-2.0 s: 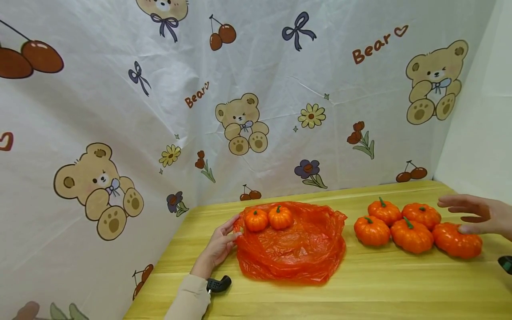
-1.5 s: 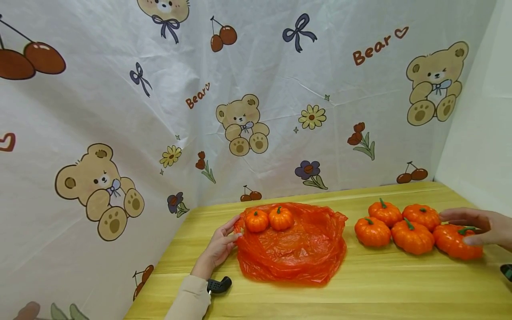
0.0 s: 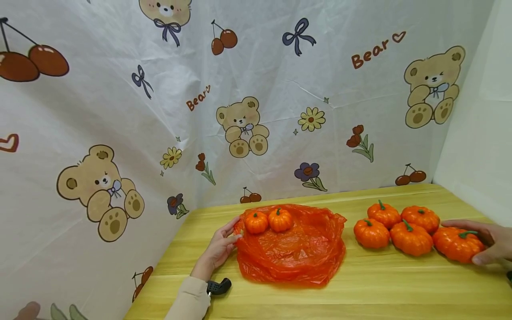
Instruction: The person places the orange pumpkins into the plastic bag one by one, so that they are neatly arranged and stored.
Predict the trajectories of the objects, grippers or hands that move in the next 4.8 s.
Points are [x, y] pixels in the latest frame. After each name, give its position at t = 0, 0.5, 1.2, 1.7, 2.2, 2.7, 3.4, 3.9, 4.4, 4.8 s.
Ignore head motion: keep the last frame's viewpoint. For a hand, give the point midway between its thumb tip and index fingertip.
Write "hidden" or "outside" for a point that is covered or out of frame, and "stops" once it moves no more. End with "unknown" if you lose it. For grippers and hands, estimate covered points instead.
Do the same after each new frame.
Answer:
orange toy pumpkin: [458, 245] [462, 236] [435, 211] [405, 206] [381, 204] [358, 204] [335, 200] [317, 206] [307, 210] [302, 216]
right hand: [461, 239] [462, 229] [435, 206] [409, 201] [386, 202] [362, 201] [337, 199] [318, 206] [308, 209] [304, 216]

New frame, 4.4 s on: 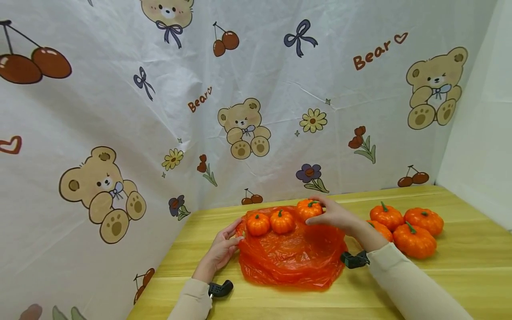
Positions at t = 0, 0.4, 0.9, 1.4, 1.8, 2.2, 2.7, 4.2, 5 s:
orange toy pumpkin: [310, 212] [305, 217] [304, 222] [305, 224] stops
right hand: [310, 211] [306, 217] [306, 223] [309, 225] [311, 225] [312, 226] [313, 223] [318, 217] [342, 219]

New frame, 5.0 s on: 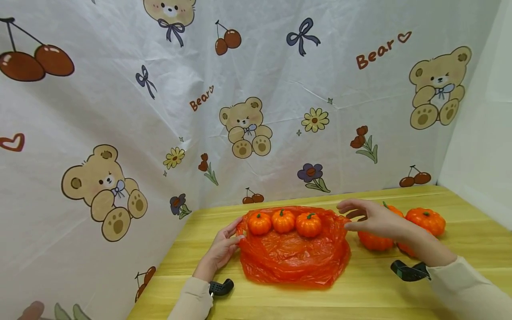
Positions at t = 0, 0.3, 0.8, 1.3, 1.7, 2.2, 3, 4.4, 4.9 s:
orange toy pumpkin: [410, 249] [410, 249] [410, 249] [410, 249] [410, 249] [416, 242] [415, 246] [404, 229] [387, 222]
right hand: [344, 218] [359, 217] [385, 215] [410, 218] [420, 224] [419, 234] [421, 243] [413, 225] [395, 219]

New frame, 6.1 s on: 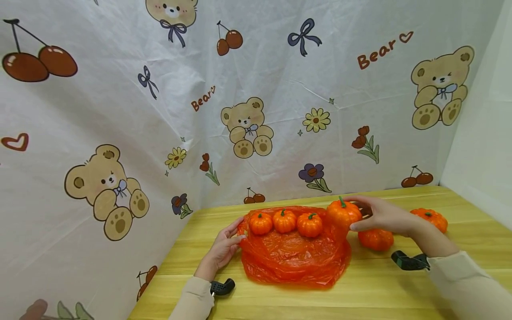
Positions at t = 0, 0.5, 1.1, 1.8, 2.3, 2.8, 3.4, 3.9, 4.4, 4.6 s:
orange toy pumpkin: [344, 215] [327, 215] [306, 217] [284, 220] [271, 225] [265, 230] [262, 240] stops
right hand: [351, 214] [333, 213] [310, 215] [288, 220] [276, 226] [271, 233] [272, 241] [276, 238] [281, 233] [287, 231]

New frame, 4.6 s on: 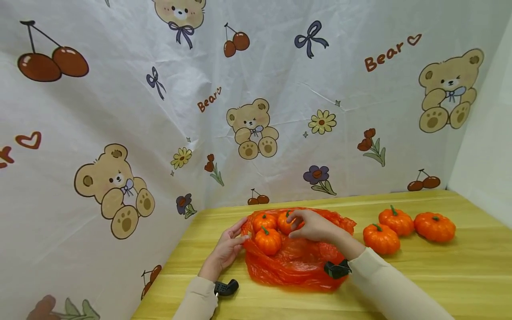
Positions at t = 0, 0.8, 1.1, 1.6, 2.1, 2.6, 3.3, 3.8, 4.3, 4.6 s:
right hand: [292, 233] [316, 228] [324, 227] [334, 226] [356, 221] [369, 221] [374, 229] [373, 234] [378, 247] [378, 242]

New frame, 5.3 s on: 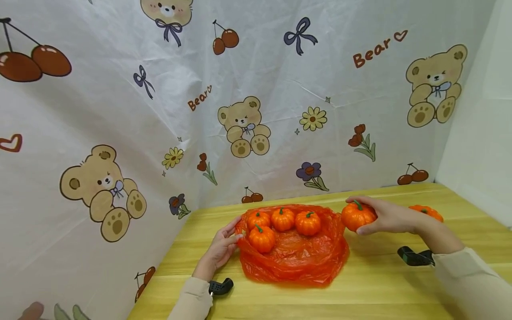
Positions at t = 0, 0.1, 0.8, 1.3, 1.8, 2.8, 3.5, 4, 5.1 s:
orange toy pumpkin: [358, 217] [355, 214] [329, 212] [312, 212] [299, 220] [285, 233] [287, 238] stops
right hand: [356, 217] [353, 215] [328, 212] [311, 212] [299, 218] [286, 234] [290, 237] [294, 233] [338, 208]

